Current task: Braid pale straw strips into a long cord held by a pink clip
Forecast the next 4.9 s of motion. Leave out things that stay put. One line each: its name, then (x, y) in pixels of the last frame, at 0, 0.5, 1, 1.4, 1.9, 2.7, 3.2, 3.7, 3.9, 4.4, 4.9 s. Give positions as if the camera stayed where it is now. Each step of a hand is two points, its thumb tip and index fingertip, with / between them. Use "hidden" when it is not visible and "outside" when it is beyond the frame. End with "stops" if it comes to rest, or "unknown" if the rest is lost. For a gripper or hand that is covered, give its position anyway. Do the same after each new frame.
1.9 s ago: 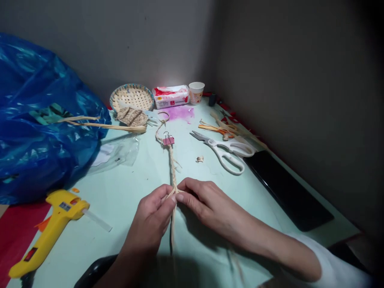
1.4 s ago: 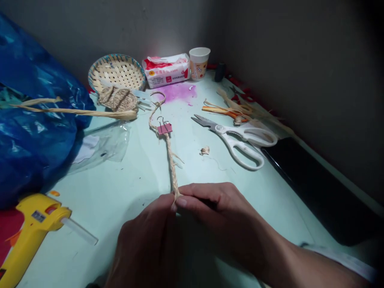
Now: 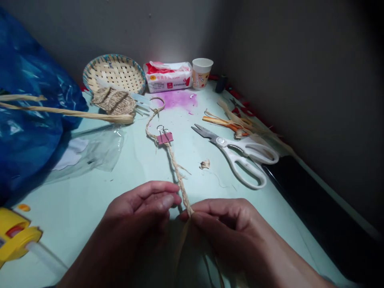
pale braided straw cord: (179, 178) (173, 174) (182, 182) (181, 190) (174, 198) (171, 202) (165, 218) (164, 205) (167, 204) (168, 206) (170, 212)
left hand: (175, 192)/(175, 192) (190, 196)/(179, 195) (205, 221)/(193, 222) (186, 221)/(183, 225) (181, 238)/(174, 242) (185, 237)/(167, 257) (184, 258)/(168, 269) (179, 252)/(173, 268) (168, 252)/(172, 267) (192, 283)/(196, 260) (200, 261)/(187, 258)
right hand: (185, 216)/(186, 246) (186, 217)/(185, 243) (196, 216)/(194, 246) (197, 222)/(197, 246) (189, 224)/(190, 248) (190, 272)/(178, 253) (198, 283)/(185, 247) (176, 237)/(184, 256) (182, 239)/(191, 263) (177, 269)/(172, 259) (183, 259)/(184, 280)

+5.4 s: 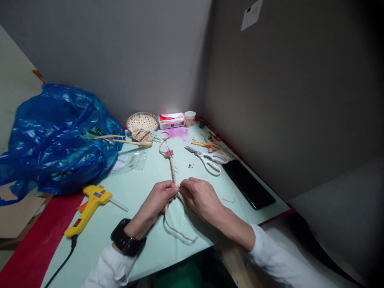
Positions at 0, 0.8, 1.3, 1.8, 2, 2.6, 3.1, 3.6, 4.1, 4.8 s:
left hand: (182, 188)/(175, 195) (180, 188)/(176, 195) (177, 190)/(175, 197) (174, 193)/(176, 202) (169, 196)/(173, 201) (177, 200)/(178, 207) (181, 188)/(179, 198) (181, 190)/(176, 199) (180, 191)/(176, 198) (177, 195)/(175, 204)
right hand: (184, 190)/(185, 196) (180, 202)/(178, 208) (174, 188)/(176, 196) (177, 189)/(174, 196) (177, 190)/(174, 198) (177, 188)/(177, 196) (180, 191)/(179, 201) (188, 196)/(184, 198) (182, 214)/(180, 219) (176, 192)/(184, 202)

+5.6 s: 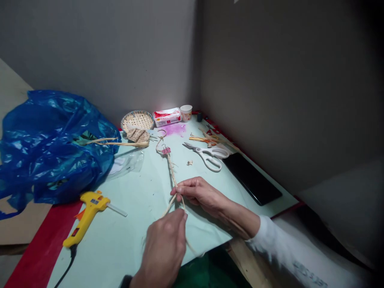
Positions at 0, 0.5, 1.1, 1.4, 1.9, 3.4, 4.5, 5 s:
left hand: (180, 214)/(185, 229) (183, 188)/(181, 189) (182, 191)/(180, 196) (182, 192)/(182, 195) (179, 193)/(180, 194) (168, 201)/(174, 203) (183, 194)/(180, 201) (181, 196)/(175, 209)
right hand: (176, 190)/(174, 198) (176, 191)/(179, 200) (185, 195)/(183, 195) (188, 208)/(184, 211) (187, 191)/(184, 188) (176, 193)/(176, 207) (180, 193)/(183, 206) (184, 197)/(183, 205)

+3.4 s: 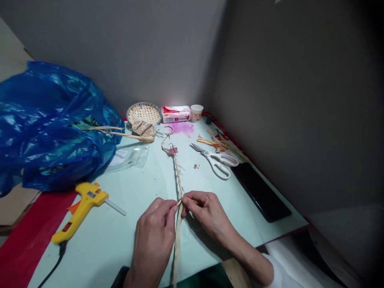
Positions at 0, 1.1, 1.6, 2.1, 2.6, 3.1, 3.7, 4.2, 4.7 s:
pale braided straw cord: (179, 178) (183, 180) (182, 184) (179, 186) (179, 184) (180, 181) (181, 184) (185, 182) (184, 182)
left hand: (174, 205)/(180, 209) (193, 201)/(187, 207) (190, 203)/(182, 216) (186, 202)/(179, 213) (186, 202)/(183, 210) (188, 204)/(191, 210) (182, 214)/(186, 214) (184, 200)/(184, 205) (194, 202)/(187, 208)
right hand: (184, 198)/(182, 214) (188, 199)/(190, 214) (191, 203)/(189, 211) (192, 220)/(185, 215) (196, 204)/(192, 202) (185, 203)/(184, 213) (187, 203)/(185, 215) (192, 201)/(192, 215) (194, 203)/(190, 215)

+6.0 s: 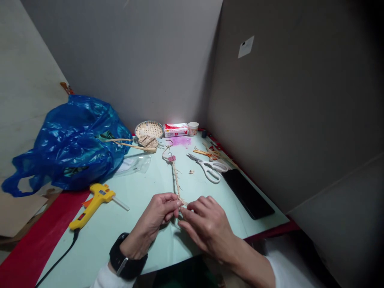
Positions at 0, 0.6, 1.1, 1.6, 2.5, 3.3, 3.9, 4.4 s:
left hand: (184, 201)/(180, 205) (180, 202)/(176, 212) (172, 205)/(172, 218) (182, 222)/(186, 234) (184, 202)/(179, 208) (181, 204)/(174, 211) (180, 205)/(175, 211) (172, 207)/(172, 215)
right hand: (186, 216)/(184, 212) (179, 200)/(177, 205) (180, 200)/(175, 205) (181, 196)/(177, 201) (185, 202)/(183, 201) (183, 219)/(176, 219) (176, 203)/(177, 212) (179, 203)/(176, 215)

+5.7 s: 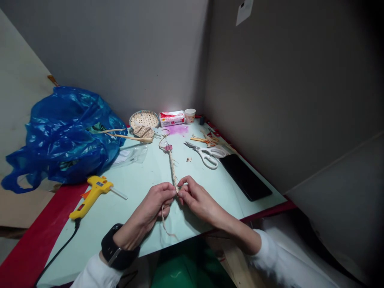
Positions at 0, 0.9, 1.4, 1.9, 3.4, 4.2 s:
right hand: (181, 192)/(179, 190) (185, 205)/(182, 210) (185, 195)/(183, 190) (173, 193)/(176, 202) (183, 195)/(182, 196) (185, 209)/(178, 206)

